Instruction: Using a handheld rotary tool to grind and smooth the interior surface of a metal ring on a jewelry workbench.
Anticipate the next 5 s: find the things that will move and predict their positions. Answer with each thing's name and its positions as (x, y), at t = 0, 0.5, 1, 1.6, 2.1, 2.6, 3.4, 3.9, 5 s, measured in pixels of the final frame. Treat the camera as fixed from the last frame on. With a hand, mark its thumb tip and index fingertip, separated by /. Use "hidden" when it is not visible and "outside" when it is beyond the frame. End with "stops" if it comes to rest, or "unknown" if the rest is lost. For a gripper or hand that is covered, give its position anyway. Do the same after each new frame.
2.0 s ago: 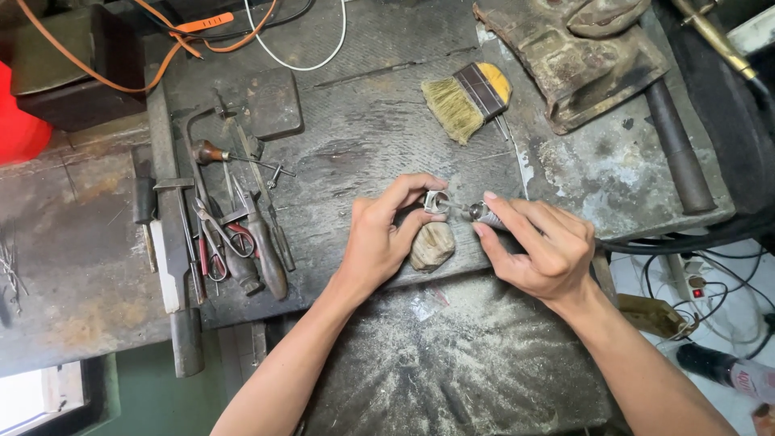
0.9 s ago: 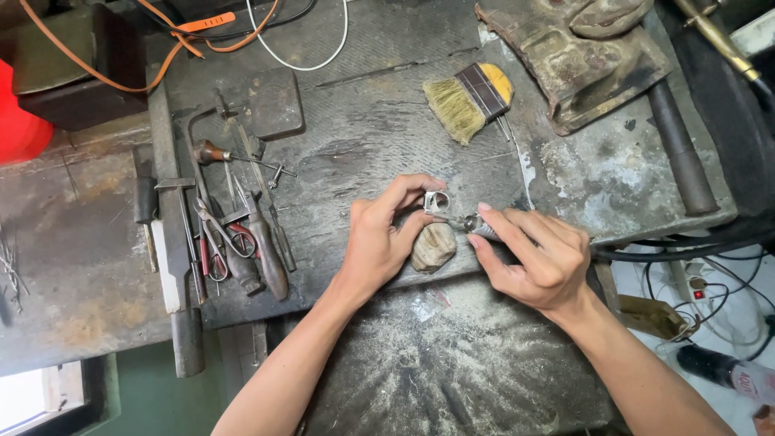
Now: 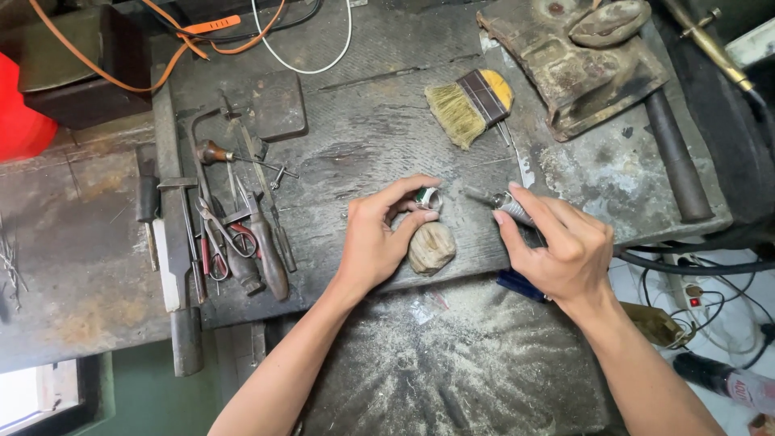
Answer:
silver ring with green stone: (429, 199) (424, 201) (419, 198) (422, 198) (425, 190) (417, 198) (441, 206) stops
rotary tool handpiece: (513, 208) (513, 208) (513, 208) (512, 208) (514, 207) (513, 210) (483, 222) stops
left hand: (436, 212)/(438, 180) (435, 213)/(422, 187) (437, 213)/(430, 184) (434, 211)/(424, 177) (429, 205)/(421, 167) (420, 194)/(421, 179) (435, 209)/(443, 195) (436, 208)/(447, 195) (439, 205)/(452, 193)
right hand: (504, 210)/(514, 194) (501, 210)/(512, 192) (501, 211)/(512, 192) (501, 212)/(511, 194) (501, 213)/(511, 192) (500, 214)/(509, 182) (481, 232)/(481, 217) stops

